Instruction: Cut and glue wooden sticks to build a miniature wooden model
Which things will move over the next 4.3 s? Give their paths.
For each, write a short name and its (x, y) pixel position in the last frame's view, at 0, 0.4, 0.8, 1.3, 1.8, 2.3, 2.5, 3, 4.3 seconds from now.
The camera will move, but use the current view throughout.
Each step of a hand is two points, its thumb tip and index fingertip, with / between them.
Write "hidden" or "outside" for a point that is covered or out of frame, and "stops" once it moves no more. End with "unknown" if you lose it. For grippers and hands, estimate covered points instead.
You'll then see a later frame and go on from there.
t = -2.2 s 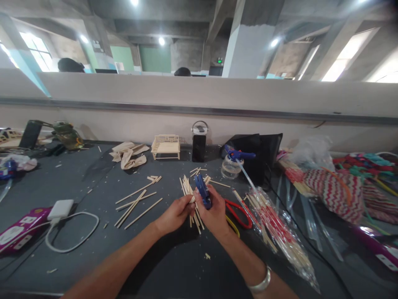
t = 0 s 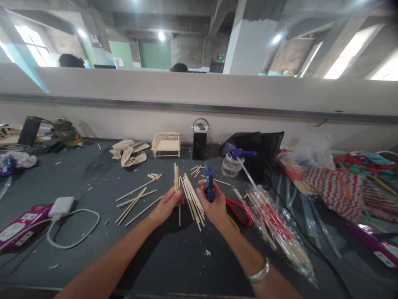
blue hand cutter: (210, 184) (201, 183) (203, 183) (213, 185) (215, 181) (209, 193) (213, 185) (210, 185) (196, 188)
bunch of wooden sticks: (177, 181) (180, 178) (177, 178) (198, 193) (198, 192) (184, 184) (161, 176) (164, 178) (183, 183)
left hand: (181, 190)/(181, 199) (182, 189)/(179, 198) (181, 189)/(177, 199) (192, 207)/(187, 218) (199, 200)/(200, 204) (183, 196)/(184, 203) (167, 183)/(171, 187) (171, 186)/(173, 190) (173, 198)/(167, 206)
right hand: (198, 189)/(200, 185) (195, 192)/(196, 185) (194, 192)/(195, 186) (196, 195)/(195, 194) (201, 188)/(200, 187) (194, 196)/(194, 188) (198, 190)/(198, 185) (197, 190)/(197, 184) (190, 198)/(190, 188)

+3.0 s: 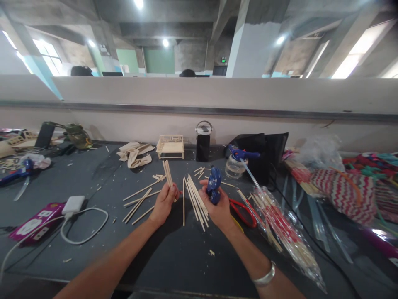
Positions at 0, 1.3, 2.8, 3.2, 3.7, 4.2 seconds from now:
blue hand cutter: (214, 185) (200, 188) (205, 185) (208, 181) (209, 180) (208, 178)
bunch of wooden sticks: (169, 178) (187, 183) (198, 177) (202, 174) (201, 171) (202, 169)
left hand: (175, 186)/(177, 190) (178, 196)/(172, 204) (182, 190)/(178, 192) (190, 187)/(182, 188) (192, 179)/(187, 185) (195, 174)/(192, 176)
right hand: (201, 190)/(201, 184) (194, 198)/(194, 188) (199, 192)/(198, 187) (200, 188)/(201, 191) stops

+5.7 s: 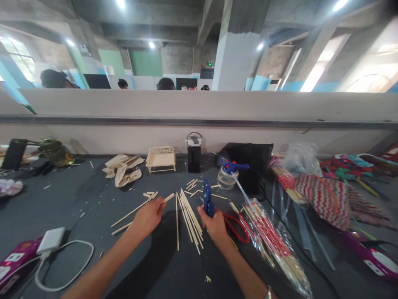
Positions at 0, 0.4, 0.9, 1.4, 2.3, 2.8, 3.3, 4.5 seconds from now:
bunch of wooden sticks: (159, 205) (148, 214) (141, 217) (137, 223) stops
bunch of wooden sticks: (185, 218) (185, 218) (185, 218) (185, 212) (178, 212) (174, 203) (166, 210) (178, 205)
left hand: (163, 204)/(163, 209) (154, 212)/(151, 218) (140, 217)/(142, 215) (189, 212)/(181, 211) (179, 217)/(179, 214) (175, 207)/(176, 207) (175, 211)/(177, 210) (181, 212)/(184, 213)

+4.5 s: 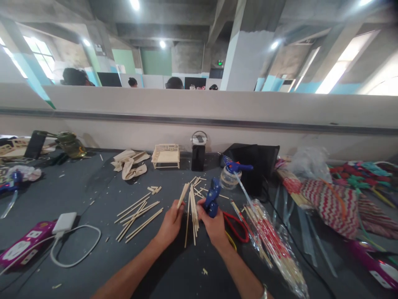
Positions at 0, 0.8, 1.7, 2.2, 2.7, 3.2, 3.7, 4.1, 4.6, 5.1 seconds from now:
blue hand cutter: (212, 198) (212, 208) (212, 205) (213, 204) (210, 204) (210, 204) (211, 203) (208, 204) (199, 202) (202, 201)
bunch of wooden sticks: (180, 200) (196, 212) (197, 209) (174, 198) (170, 199) (172, 199) (171, 196) (174, 196) (181, 184) (187, 189)
left hand: (183, 206)/(186, 208) (191, 223)/(198, 213) (194, 220)/(198, 210) (178, 204)/(181, 206) (176, 202)/(178, 211) (177, 203)/(180, 211) (176, 201)/(179, 209) (178, 201)/(180, 209) (171, 191)/(171, 194) (173, 194)/(176, 193)
right hand: (197, 206)/(199, 204) (192, 217)/(194, 211) (192, 213)/(195, 206) (197, 209)/(197, 205) (195, 210)/(195, 206) (195, 210)/(196, 207) (195, 211)/(196, 206) (194, 212)/(195, 206) (189, 216)/(190, 207) (193, 215)/(193, 209)

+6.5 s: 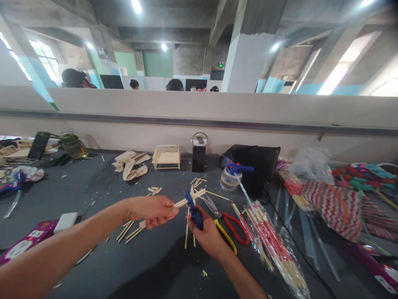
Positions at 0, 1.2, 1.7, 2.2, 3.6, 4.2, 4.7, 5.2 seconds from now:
blue hand cutter: (194, 210) (202, 208) (201, 202) (198, 202) (202, 202) (207, 204) (220, 202) (221, 203)
bunch of wooden sticks: (185, 201) (193, 198) (193, 191) (190, 193) (195, 191) (196, 192) (158, 205) (141, 203)
left hand: (186, 213)/(168, 218) (198, 208)/(178, 212) (195, 202)/(179, 205) (191, 196)/(179, 207) (198, 193)/(183, 204) (194, 193)/(185, 202) (157, 208)/(159, 209) (150, 207)/(154, 203)
right hand: (190, 220)/(187, 211) (195, 214)/(195, 213) (194, 208)/(194, 213) (193, 210)/(195, 214) (197, 208)/(197, 212) (199, 210)/(200, 216) (207, 208)/(207, 208) (208, 208)/(208, 208)

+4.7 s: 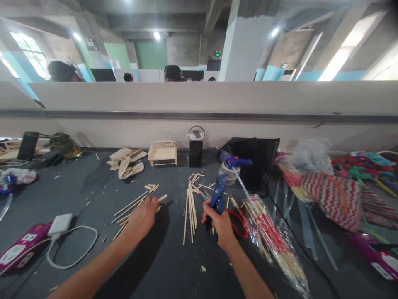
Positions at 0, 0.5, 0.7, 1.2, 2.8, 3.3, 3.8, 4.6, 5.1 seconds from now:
blue hand cutter: (217, 198) (218, 198) (218, 198) (217, 197) (217, 197) (217, 197) (217, 197) (187, 179) (167, 177)
bunch of wooden sticks: (154, 203) (136, 202) (130, 205) stops
bunch of wooden sticks: (191, 211) (191, 211) (191, 211) hidden (179, 192) (157, 177) (161, 179) (167, 184) (168, 195)
left hand: (154, 206)/(156, 207) (146, 205)/(150, 201) (171, 203)/(169, 208) unknown
right hand: (204, 204)/(204, 204) (205, 205)/(205, 204) (205, 205)/(205, 204) (204, 205)/(205, 204) (204, 205)/(205, 203) (204, 205)/(205, 204) (205, 205)/(205, 204) (177, 192)/(179, 184) (172, 187)/(171, 182)

